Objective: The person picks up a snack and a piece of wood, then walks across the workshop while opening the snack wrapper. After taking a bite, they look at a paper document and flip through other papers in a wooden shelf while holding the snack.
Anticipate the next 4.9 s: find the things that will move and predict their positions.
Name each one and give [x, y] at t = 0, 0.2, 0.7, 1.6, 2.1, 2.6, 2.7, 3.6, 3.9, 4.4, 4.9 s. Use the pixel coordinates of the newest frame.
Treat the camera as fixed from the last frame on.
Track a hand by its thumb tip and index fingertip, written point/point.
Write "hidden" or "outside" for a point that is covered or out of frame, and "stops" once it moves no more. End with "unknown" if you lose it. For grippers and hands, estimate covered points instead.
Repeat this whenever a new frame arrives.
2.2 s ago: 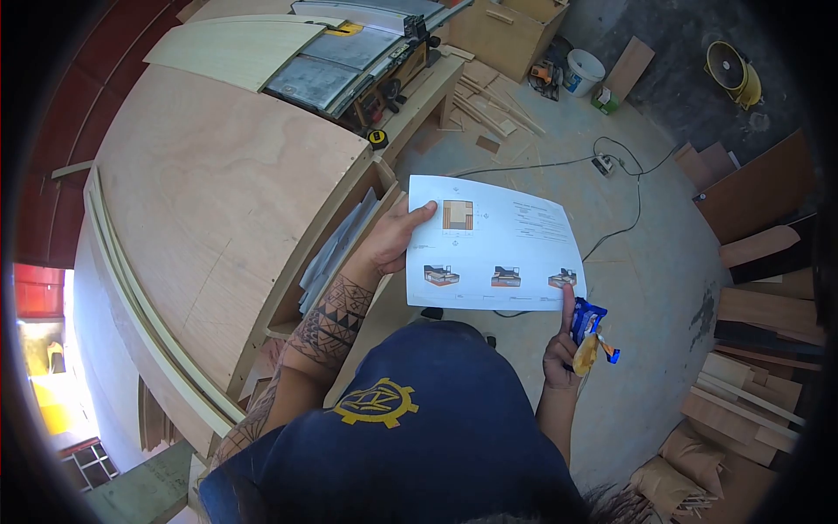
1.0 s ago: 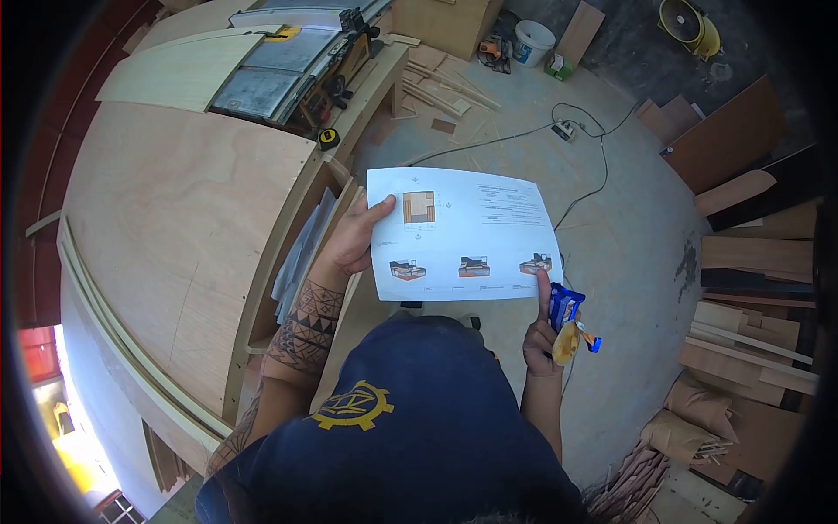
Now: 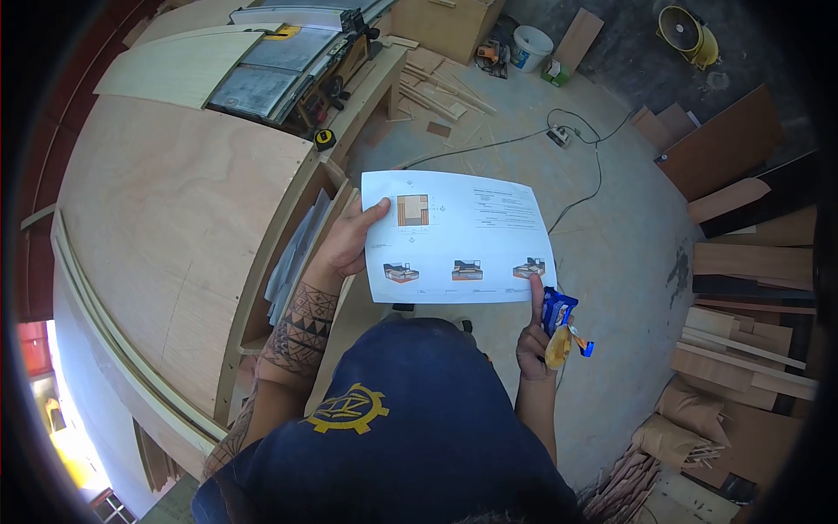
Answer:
white design sheet with square plan and three drawings: [458, 238] [459, 241] [463, 244] [468, 245] [469, 244] [473, 249] stops
snack in blue wrapper: [559, 329] [560, 332] [559, 337] [559, 340] [562, 340] [560, 347] stops
left hand: [389, 198]/[398, 179] [391, 200]/[399, 180] [395, 203]/[404, 183] [402, 201]/[410, 184] [402, 200]/[411, 190] [409, 203]/[419, 185] [410, 203]/[419, 185] [414, 203]/[424, 186] [413, 205]/[421, 188] [417, 203]/[426, 188] [420, 202]/[428, 185]
right hand: [571, 332]/[554, 299] [572, 318]/[549, 288] [571, 321]/[547, 293] [572, 326]/[549, 296] [573, 328]/[557, 305] [576, 336]/[548, 300] [574, 336]/[547, 299] [568, 346]/[546, 309] [568, 347]/[548, 312] stops

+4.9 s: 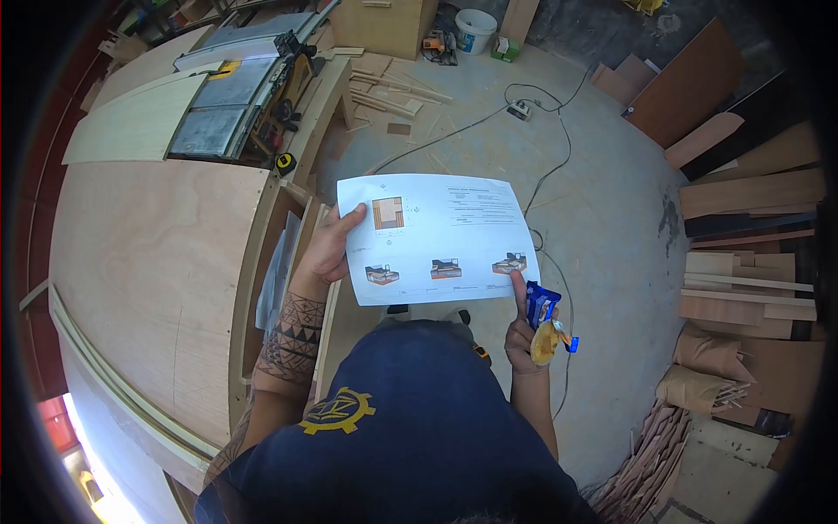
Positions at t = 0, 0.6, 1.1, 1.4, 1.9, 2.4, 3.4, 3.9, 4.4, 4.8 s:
left hand: [366, 204]/[375, 185] [358, 204]/[366, 184] [355, 207]/[367, 194] [356, 209]/[368, 200] [360, 210]/[372, 204] [361, 209]/[373, 204] [364, 207]/[373, 201] [363, 207]/[373, 200] [360, 209]/[371, 200] [355, 203]/[371, 187]
right hand: [549, 323]/[529, 290] [559, 303]/[517, 273] [561, 321]/[531, 278] [556, 303]/[525, 275] [554, 305]/[523, 272] [554, 305]/[522, 271] stops

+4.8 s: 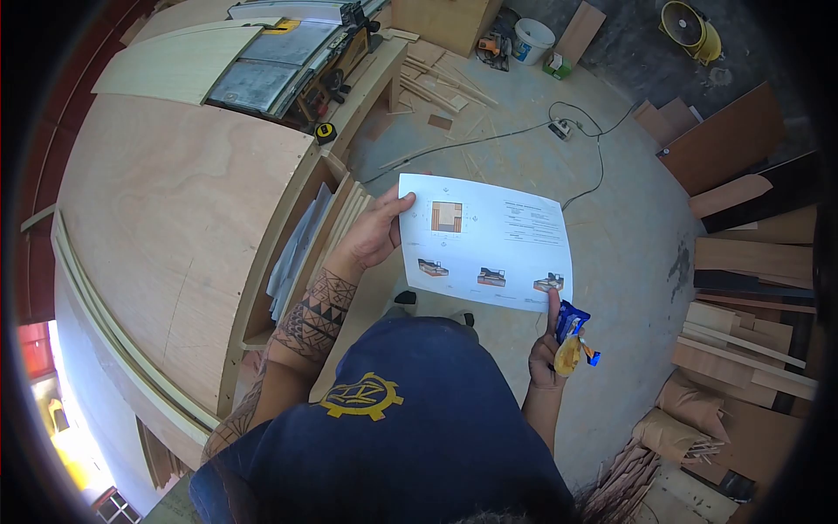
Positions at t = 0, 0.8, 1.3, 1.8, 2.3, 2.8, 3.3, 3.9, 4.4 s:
right hand: [583, 328]/[558, 295] [580, 332]/[555, 299] [577, 335]/[574, 319] [580, 329]/[554, 299] [579, 330]/[553, 300] [578, 329]/[562, 296] [577, 329]/[564, 300] [577, 326]/[573, 307] [579, 329]/[561, 298]

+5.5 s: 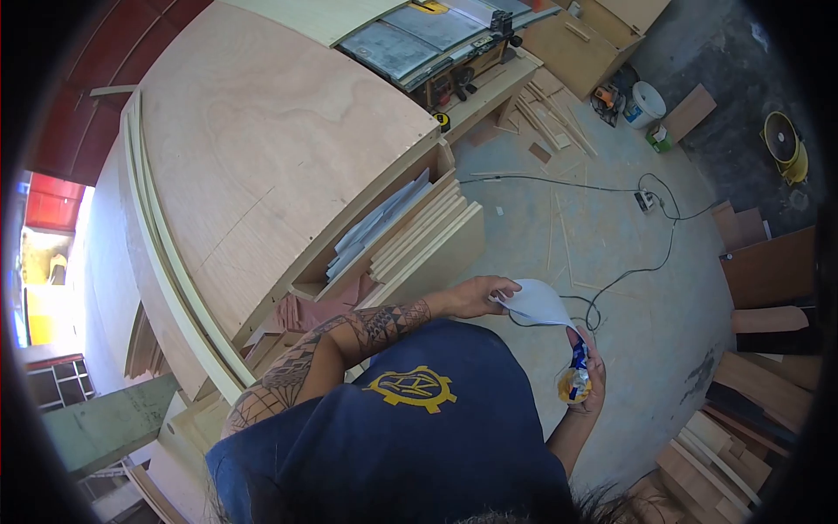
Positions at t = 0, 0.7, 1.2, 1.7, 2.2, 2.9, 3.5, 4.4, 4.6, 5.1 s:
white design sheet with square plan and three drawings: [534, 304] [522, 289] [569, 303] [558, 314] [554, 291] [547, 293] [540, 288] stops
snack in blue wrapper: [576, 373] [582, 364] [582, 387] [576, 396] [574, 374] [575, 370] stops
white design sheet with tan rectangle and small drawings: hidden hidden hidden [399, 198] [372, 154] [338, 169] [339, 170] [358, 157] [379, 167] [393, 168]
left hand: [507, 313]/[519, 291] [481, 283]/[486, 276] [388, 218]/[389, 212] [404, 202]/[401, 201] [332, 150]/[337, 146] [300, 173]/[302, 169] [300, 173]/[302, 170] [310, 159]/[313, 154] [349, 164]/[353, 155] [361, 168]/[365, 162]
right hand: [593, 364]/[580, 331] [601, 344]/[584, 321] [601, 377]/[592, 346] [596, 386]/[589, 355] [592, 361]/[581, 332] [592, 356]/[582, 331] stops

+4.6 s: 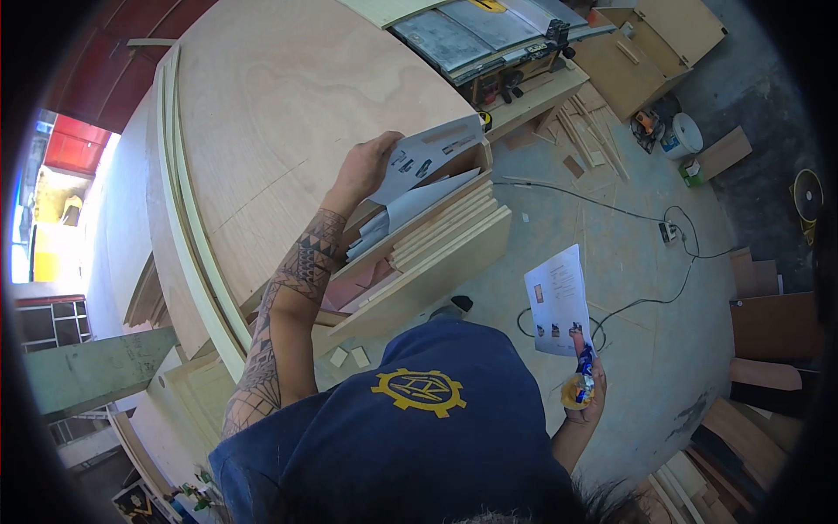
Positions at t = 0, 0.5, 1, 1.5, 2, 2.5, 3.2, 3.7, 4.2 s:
white design sheet with square plan and three drawings: [558, 300] [559, 301] [560, 301] [566, 305] [572, 303] [573, 300] [485, 220] [413, 205] [417, 201]
snack in blue wrapper: [580, 380] [579, 383] [581, 383] [582, 389] [578, 391] [574, 396] [581, 385] [573, 384] [572, 389]
white design sheet with tan rectangle and small drawings: [422, 155] [435, 157] [455, 171] [459, 175] [457, 176] hidden hidden hidden hidden
left hand: [393, 146]/[397, 138] [404, 152]/[408, 147] [428, 185]/[435, 173] [432, 170]/[436, 165] [435, 192]/[443, 186] [528, 284]/[551, 233] [463, 211]/[460, 199] [391, 200]/[391, 190] [390, 194]/[391, 187]

